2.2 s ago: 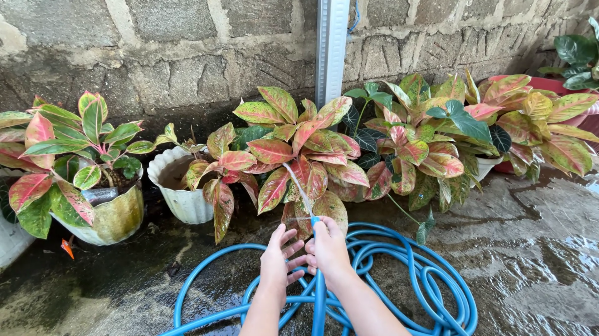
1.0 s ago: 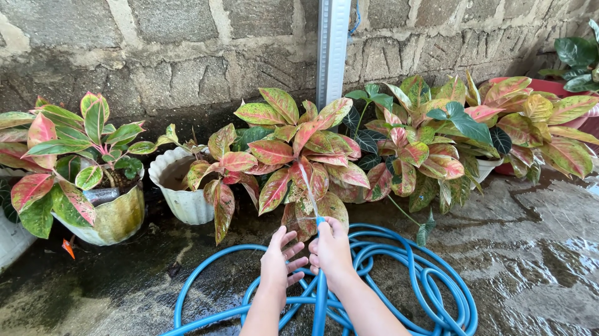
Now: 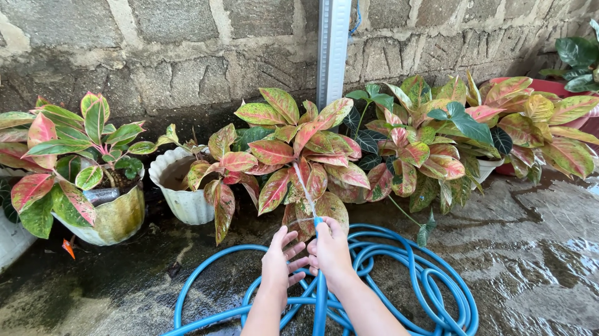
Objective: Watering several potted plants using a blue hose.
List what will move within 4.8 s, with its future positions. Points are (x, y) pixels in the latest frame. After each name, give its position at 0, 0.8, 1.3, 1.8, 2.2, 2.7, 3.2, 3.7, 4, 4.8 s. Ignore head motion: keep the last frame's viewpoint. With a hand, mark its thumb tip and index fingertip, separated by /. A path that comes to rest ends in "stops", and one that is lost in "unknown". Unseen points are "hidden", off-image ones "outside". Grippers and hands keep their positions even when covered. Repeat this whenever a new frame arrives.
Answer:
blue garden hose: (321, 294) (322, 293) (322, 294) (320, 295) (320, 295) (327, 293) (329, 290) (330, 290) (332, 290) (330, 285)
left hand: (283, 228)/(294, 234) (284, 229)/(294, 235) (283, 228)/(293, 234) (276, 218)/(290, 221) (274, 213)/(288, 214) (279, 217)/(294, 216) (286, 221)/(299, 220) (282, 222)/(297, 221) (279, 220)/(294, 219) (279, 214)/(291, 214)
right hand: (320, 223)/(316, 220) (323, 221)/(319, 217) (324, 221)/(319, 218) (321, 221)/(316, 217) (320, 221)/(316, 218) (331, 214)/(326, 209) (331, 211)/(326, 209) (333, 211)/(328, 211) (334, 213)/(327, 209) (329, 204)/(323, 196)

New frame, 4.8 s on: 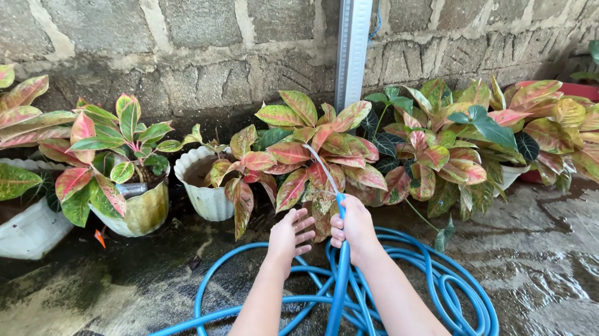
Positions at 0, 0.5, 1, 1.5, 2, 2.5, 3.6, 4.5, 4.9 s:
right hand: (343, 202)/(337, 194) (351, 201)/(346, 197) (343, 201)/(338, 197) (344, 204)/(339, 201) (343, 207)/(339, 202) (348, 205)/(343, 201) (340, 210)/(335, 207) stops

